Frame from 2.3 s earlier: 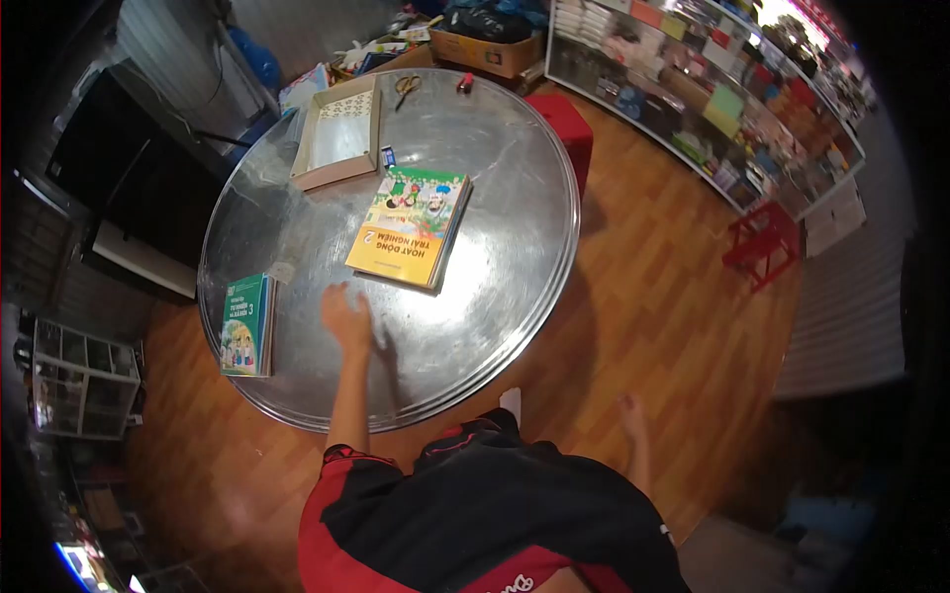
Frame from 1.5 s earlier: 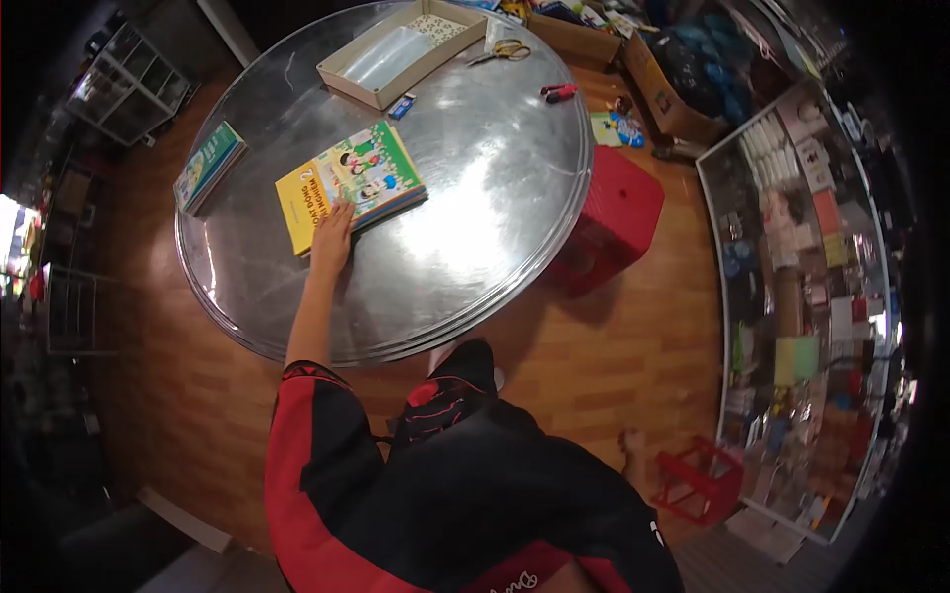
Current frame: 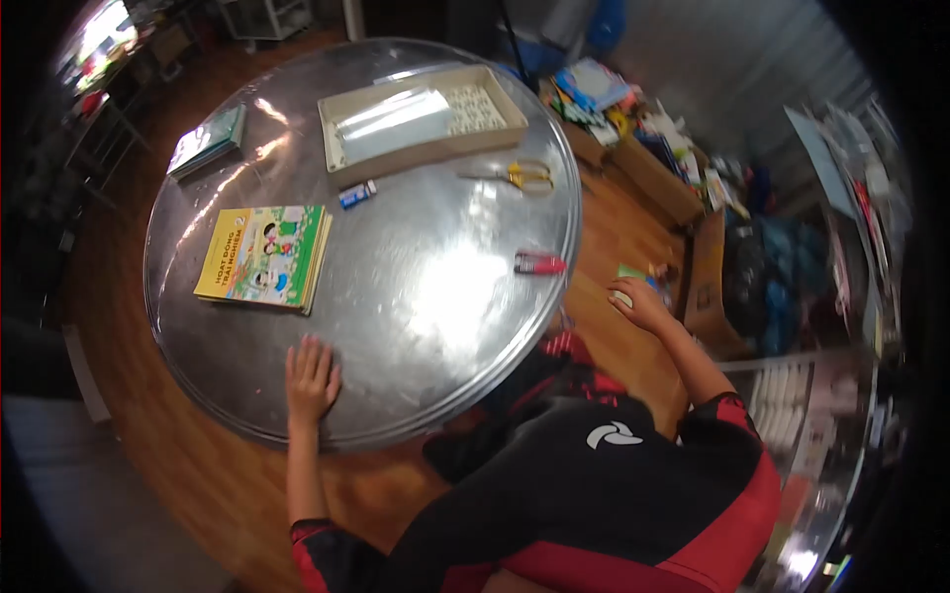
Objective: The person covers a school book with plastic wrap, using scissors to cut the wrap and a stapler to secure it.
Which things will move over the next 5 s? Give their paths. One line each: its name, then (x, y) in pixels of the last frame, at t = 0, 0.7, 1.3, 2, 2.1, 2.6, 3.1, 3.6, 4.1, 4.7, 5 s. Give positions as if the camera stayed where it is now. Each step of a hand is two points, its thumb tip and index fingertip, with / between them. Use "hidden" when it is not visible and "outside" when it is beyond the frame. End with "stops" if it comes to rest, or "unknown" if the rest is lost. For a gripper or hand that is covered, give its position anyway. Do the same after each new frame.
clear plastic wrap sheet: hidden (413, 71) (403, 31) (457, 344) (456, 342) (460, 367) (463, 374) (460, 361) (475, 345) (495, 362) (495, 367)
left hand: (332, 369)/(326, 347) (365, 409)/(342, 417) (365, 413)/(347, 414) (478, 391)/(449, 396) (471, 407)/(457, 403) (470, 422)/(471, 422) (478, 428)/(478, 425) (507, 407)/(504, 405) (519, 410)/(508, 398) (505, 420)/(515, 411) (502, 425)/(514, 417)
right hand: (613, 302)/(611, 288) (460, 81)/(464, 76) (441, 20)/(428, 9) (506, 391)/(489, 394) (519, 396)/(504, 397) (514, 392)/(514, 388) (532, 412)/(522, 403) (503, 417)/(486, 404) (486, 418)/(484, 413) (516, 412)/(512, 403) (515, 393)/(514, 389)

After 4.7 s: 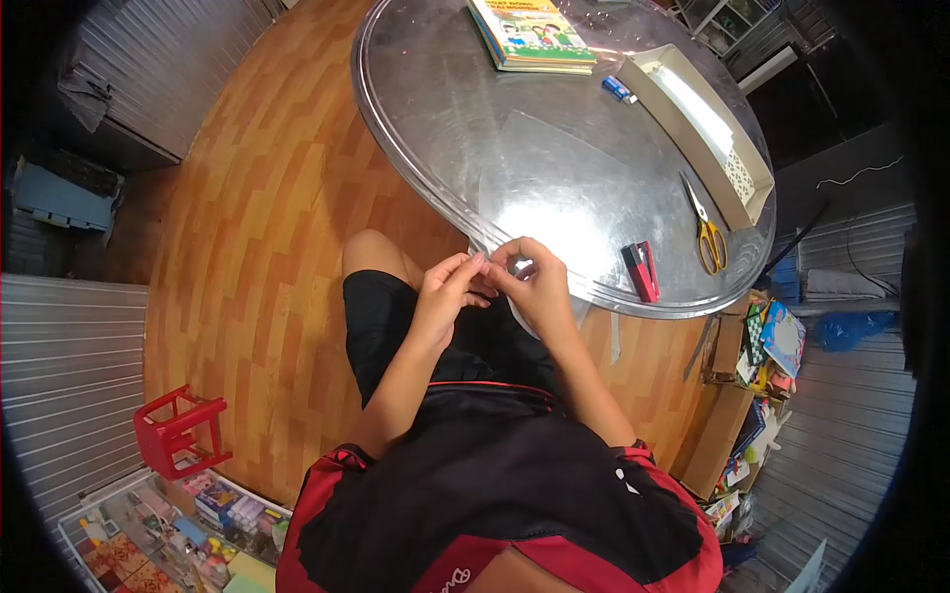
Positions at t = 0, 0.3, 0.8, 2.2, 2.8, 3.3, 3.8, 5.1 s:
clear plastic wrap sheet: (546, 215) (540, 218) (538, 221) (547, 255) (517, 210) (497, 165) (476, 123) (459, 132)
left hand: (475, 255)/(489, 270) (466, 259)/(479, 275) (469, 267)/(479, 279) (377, 185)/(378, 187) unknown
right hand: (490, 267)/(499, 260) (515, 255)/(516, 258) (523, 249)/(521, 249) (652, 346)/(648, 344) (555, 363)/(551, 369) (574, 294)/(566, 299) (529, 341)/(538, 338) (569, 64)/(570, 60)

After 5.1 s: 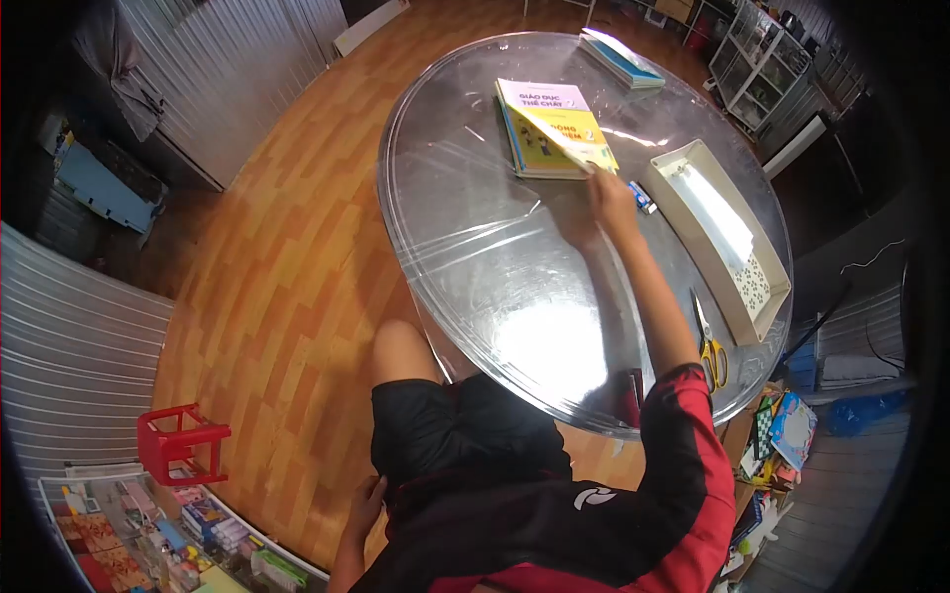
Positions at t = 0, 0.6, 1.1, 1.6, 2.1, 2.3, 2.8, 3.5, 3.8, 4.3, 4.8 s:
yellow and green school book: (564, 139) (723, 198) (537, 290) (527, 292) (522, 297) (520, 294) (520, 297) (519, 293) stops
clear plastic wrap sheet: (478, 245) (494, 253) (461, 254) (456, 237) (454, 234) (460, 232) (460, 232) (456, 227) (465, 230) (513, 278) (522, 296)
left hand: (379, 479)/(384, 479) (577, 350)/(555, 308) (441, 304)/(494, 306) (424, 298)/(401, 286) (428, 305)/(403, 289) (355, 446)/(344, 410) (343, 522)/(275, 524) (383, 175)/(365, 166) (394, 195)/(381, 203) (515, 343)/(514, 335) (525, 387)/(521, 361)
right hand: (591, 180)/(592, 175) (809, 250)/(800, 230) (496, 339)/(493, 317) (520, 325)/(534, 287) stops

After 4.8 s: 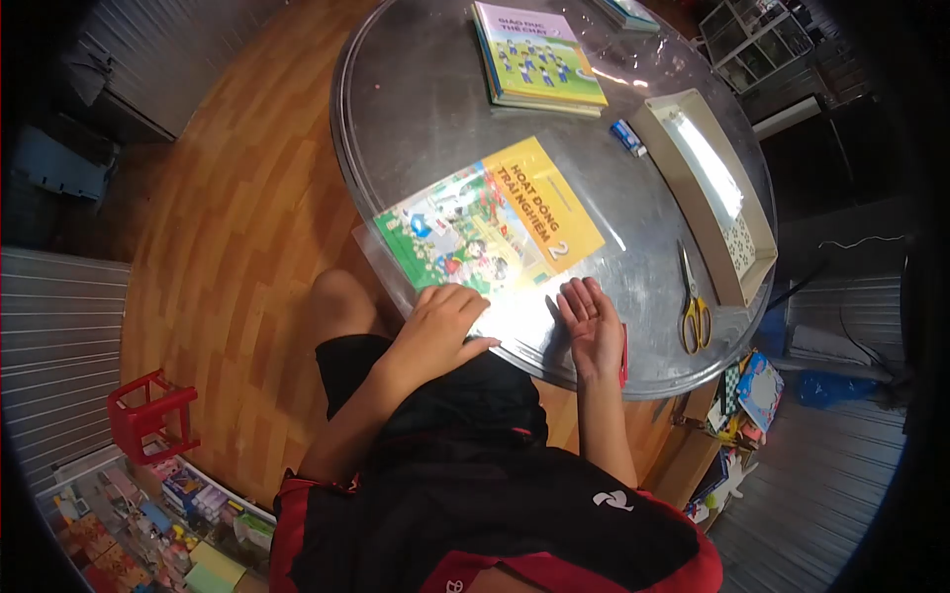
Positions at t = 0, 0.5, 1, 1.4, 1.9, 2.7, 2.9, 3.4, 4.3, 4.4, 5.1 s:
yellow and green school book: (490, 230) (495, 240) (492, 253) (528, 348) (520, 199) (503, 246) stops
clear plastic wrap sheet: (490, 237) (490, 235) (480, 235) (506, 305) (508, 186) (496, 243) stops
left hand: (495, 347)/(490, 317) (461, 350)/(478, 326) (435, 328)/(456, 316) (332, 289)/(349, 279) (385, 194)/(399, 184) (442, 331)/(440, 306) (455, 327)/(457, 307) (463, 297)/(457, 295) (463, 306)/(455, 305) (463, 305)/(455, 304) (461, 276)/(453, 275)
right hand: (592, 286)/(581, 280) (610, 263)/(603, 260) (577, 282)/(576, 250) (660, 292)/(661, 269) (621, 239)/(617, 229) (570, 323)/(570, 314) (573, 323)/(569, 311) (516, 338)/(512, 319) (631, 168)/(626, 159) (599, 211)/(590, 202) (531, 313)/(529, 296)

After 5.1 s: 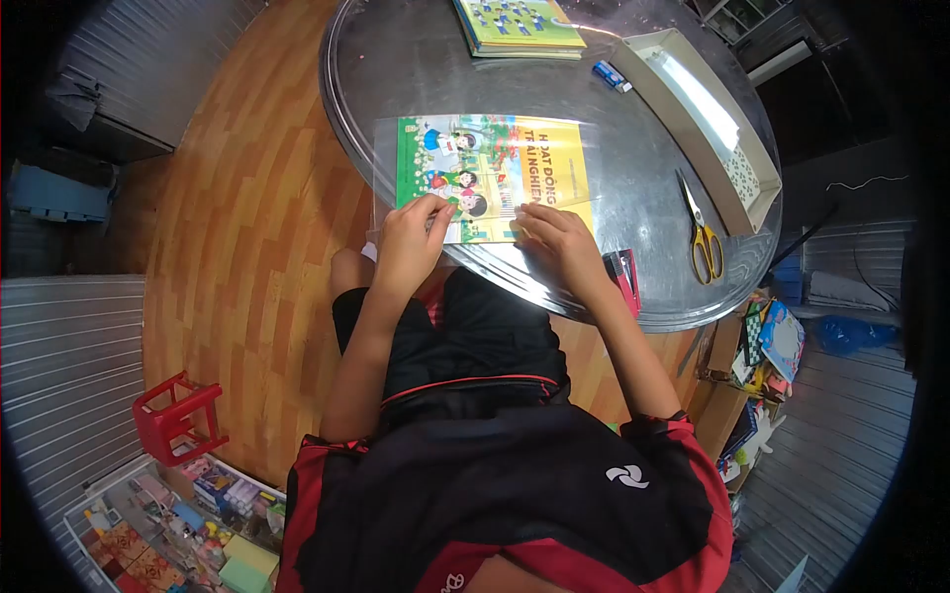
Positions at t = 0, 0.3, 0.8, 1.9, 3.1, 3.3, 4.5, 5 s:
clear plastic wrap sheet: (490, 179) (489, 173) (495, 159) (498, 171) stops
left hand: (450, 207)/(443, 209) (469, 218)/(458, 212) (458, 198)/(454, 196) (481, 240)/(479, 234) (488, 232)/(505, 244) (473, 216)/(500, 236) (480, 234)/(475, 255) (471, 230)/(468, 248)
right hand: (527, 241)/(523, 224) (535, 229)/(532, 219) (527, 243)/(533, 229) (530, 285)/(526, 246) (530, 220)/(512, 221) (527, 219)/(511, 221) (632, 194)/(616, 197) (530, 222)/(516, 238)

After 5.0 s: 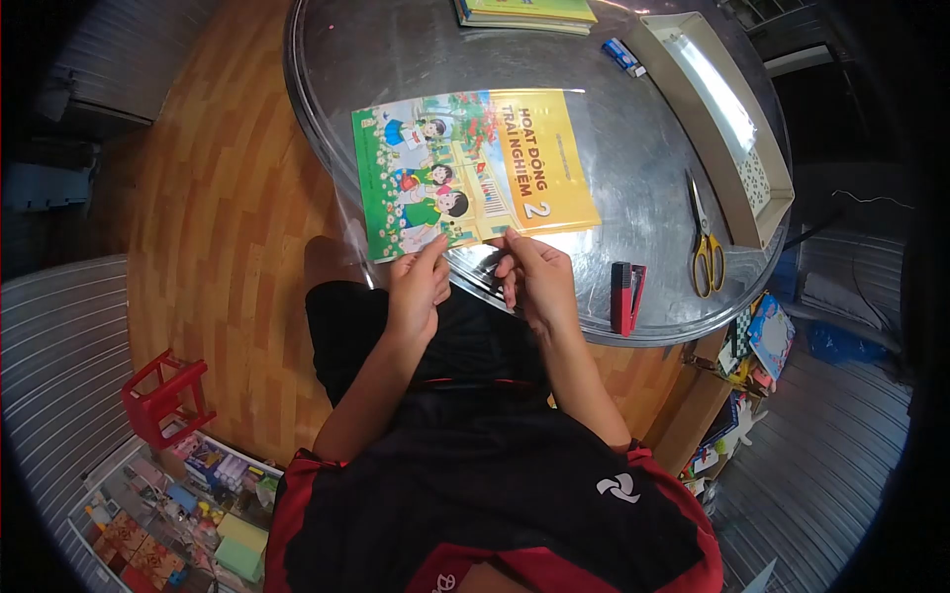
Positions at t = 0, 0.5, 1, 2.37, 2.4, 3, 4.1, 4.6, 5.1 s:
red and black stapler: (628, 296) (628, 296) (628, 296) (479, 240) (479, 240) (474, 246) (632, 257) (644, 256) (644, 256)
left hand: (442, 239)/(438, 260) (456, 234)/(459, 252) (455, 230)/(457, 243) (451, 234)/(455, 247) (450, 235)/(455, 248) (446, 235)/(452, 259) (453, 270)/(479, 289) (482, 290)/(460, 238) (470, 290)/(462, 244)
right hand: (512, 232)/(494, 247) (502, 231)/(492, 249) (661, 237)/(646, 232) (460, 234)/(472, 230) (460, 235)/(473, 229) (458, 229)/(476, 221) (613, 256)/(637, 234) (615, 251)/(645, 227) (556, 228)/(607, 201)

